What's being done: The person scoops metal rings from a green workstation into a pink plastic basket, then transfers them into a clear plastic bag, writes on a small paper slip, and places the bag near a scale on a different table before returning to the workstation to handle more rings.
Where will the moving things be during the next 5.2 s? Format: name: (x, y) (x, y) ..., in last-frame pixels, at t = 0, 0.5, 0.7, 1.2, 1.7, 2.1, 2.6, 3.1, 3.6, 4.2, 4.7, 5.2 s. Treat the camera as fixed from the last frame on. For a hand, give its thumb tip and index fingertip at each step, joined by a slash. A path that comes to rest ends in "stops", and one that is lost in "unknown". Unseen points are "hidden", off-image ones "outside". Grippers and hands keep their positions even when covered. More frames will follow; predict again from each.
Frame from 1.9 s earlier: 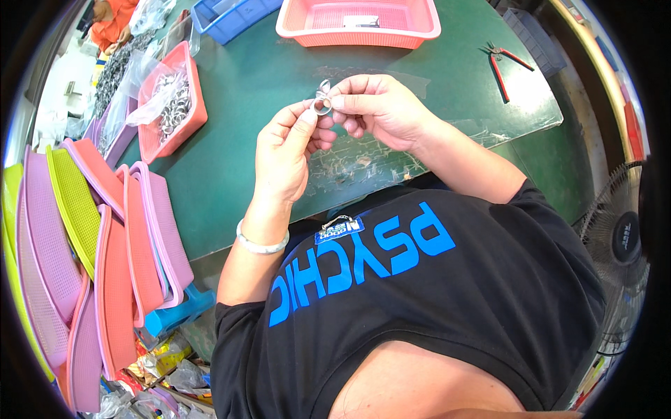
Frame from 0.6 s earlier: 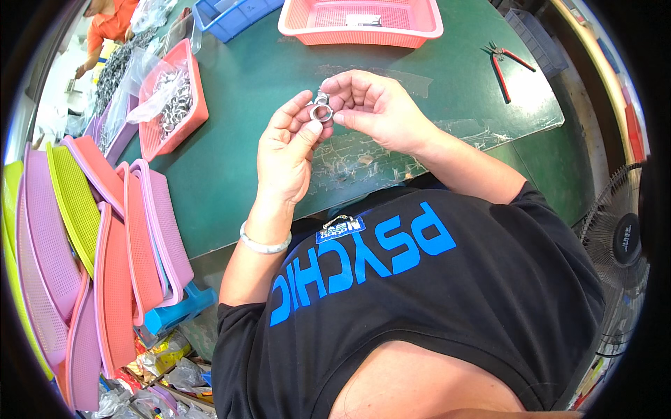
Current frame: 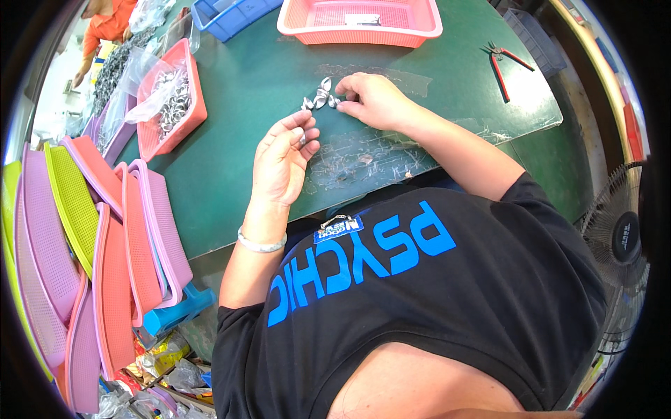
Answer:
silver metal ring: (333, 102) (328, 97) (324, 102) (322, 109) (320, 111) (320, 117) (314, 116) (184, 115) hidden hidden hidden hidden
left hand: (299, 128)/(306, 113) (315, 124)/(320, 113) (319, 122)/(319, 109) (315, 117)/(316, 109) (314, 121)/(315, 102) (320, 125)/(310, 99) (304, 122)/(309, 105) (174, 105)/(179, 99) (207, 97)/(203, 85) (310, 112)/(315, 110) (302, 109)/(315, 111) (303, 112)/(314, 103)
right hand: (342, 103)/(341, 91) (339, 92)/(336, 99) (339, 94)/(333, 102) (333, 106)/(328, 113) (336, 102)/(326, 106) (334, 113)/(323, 98) (332, 110)/(321, 97) (343, 92)/(334, 81) (327, 98)/(325, 93) (332, 92)/(327, 106) (332, 96)/(331, 111) (332, 106)/(325, 110)

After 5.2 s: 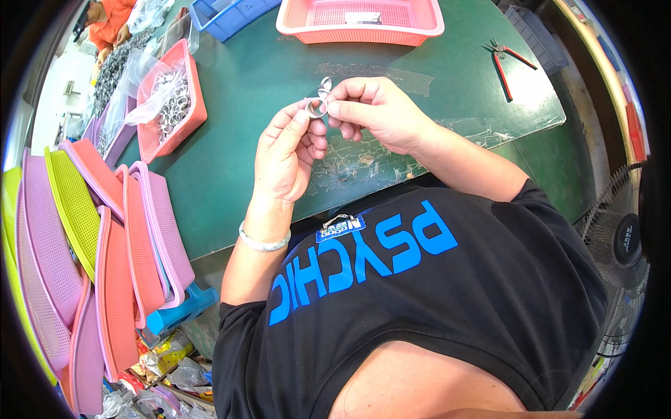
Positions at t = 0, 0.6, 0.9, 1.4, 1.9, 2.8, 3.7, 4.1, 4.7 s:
silver metal ring: (317, 108) (319, 112) (312, 114) (294, 150) hidden hidden hidden (221, 134) hidden
silver metal ring: (323, 92) (324, 94) (324, 94) (324, 95) (316, 101) (317, 109) (315, 115) (278, 140) hidden
left hand: (303, 114)/(314, 104) (307, 121)/(304, 94) (304, 125)/(305, 99) (295, 127)/(301, 120) (312, 116)/(309, 106) (299, 114)/(311, 116) (307, 124)/(308, 104) (224, 116)/(226, 107) (260, 134)/(264, 134)
right hand: (332, 107)/(325, 111) (334, 119)/(320, 104) (334, 116)/(319, 102) (328, 93)/(326, 84) (323, 95)/(320, 102) (327, 102)/(324, 113) (329, 115)/(316, 92) (319, 105)/(305, 88) (316, 103)/(315, 104)

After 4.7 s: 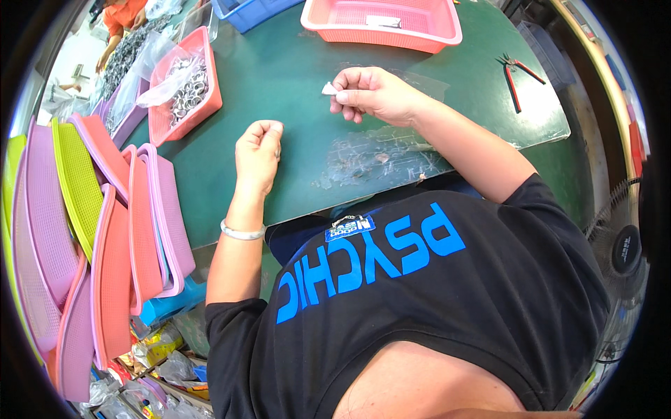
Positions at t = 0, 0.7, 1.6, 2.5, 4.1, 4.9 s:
silver metal ring: (329, 89) (343, 115) (341, 114) hidden hidden hidden
left hand: (276, 125)/(280, 125) (330, 115)/(335, 121) (339, 125)/(332, 102) (422, 182)/(430, 166) (300, 112)/(300, 85) (316, 120)/(318, 112)
right hand: (337, 98)/(335, 99) (358, 122)/(346, 111) (358, 120)/(345, 102) (357, 82)/(346, 71) (582, 180)/(584, 168) (340, 83)/(334, 75)

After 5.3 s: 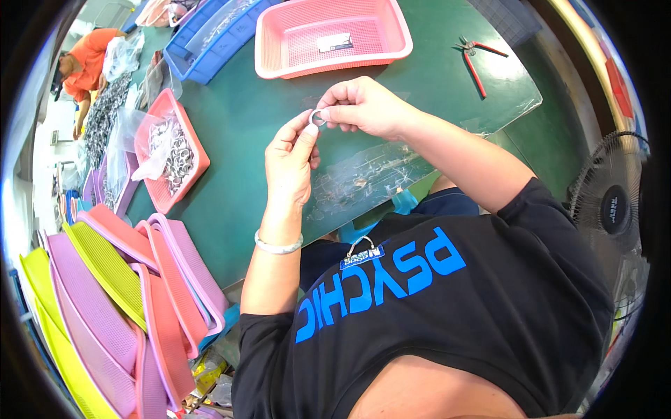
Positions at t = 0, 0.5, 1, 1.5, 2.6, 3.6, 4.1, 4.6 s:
silver metal ring: (318, 117) (367, 82) (523, 257) (574, 347) hidden (591, 96) hidden hidden
left hand: (313, 127)/(312, 115) (361, 95)/(362, 75) (509, 247)/(515, 241) (573, 342)/(572, 339) unknown
right hand: (323, 114)/(321, 116) (384, 87)/(373, 84) (526, 260)/(515, 257) (576, 346)/(572, 344) unknown

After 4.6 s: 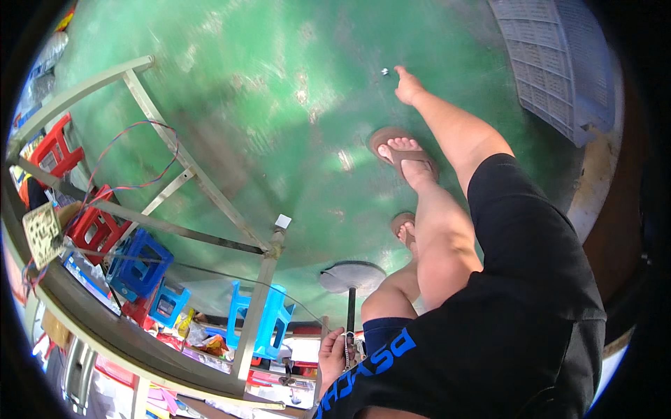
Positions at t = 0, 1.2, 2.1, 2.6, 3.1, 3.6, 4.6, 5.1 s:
silver metal ring: (385, 71) outside outside hidden hidden hidden hidden hidden
left hand: (340, 337)/(342, 330) outside outside outside outside outside outside outside
right hand: (400, 89)/(396, 71) outside outside outside outside outside outside outside

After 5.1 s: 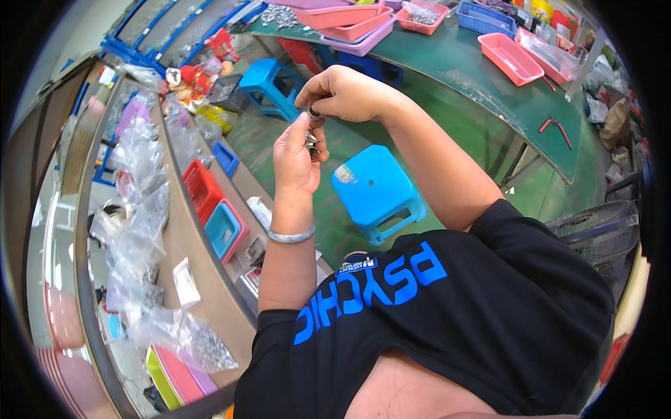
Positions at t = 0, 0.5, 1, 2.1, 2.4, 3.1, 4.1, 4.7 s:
silver metal ring: (312, 152) (320, 82) hidden hidden (411, 38) (420, 43) hidden hidden
silver metal ring: (310, 140) (323, 73) hidden hidden (417, 35) (425, 40) hidden hidden
silver metal ring: (315, 113) (332, 57) (406, 33) (430, 32) (429, 31) (434, 37) hidden hidden
left hand: (300, 116)/(318, 121) (323, 57)/(334, 63) (399, 31)/(404, 36) (424, 30)/(427, 35) (424, 26)/(426, 35) (434, 31)/(433, 39) (426, 67)/(426, 68) (427, 67)/(427, 68)
right hand: (319, 110)/(303, 106) (343, 57)/(333, 52) (412, 36)/(406, 29) (436, 34)/(436, 29) (432, 33)/(433, 28) (433, 39)/(435, 34) (430, 5)/(439, 5) outside

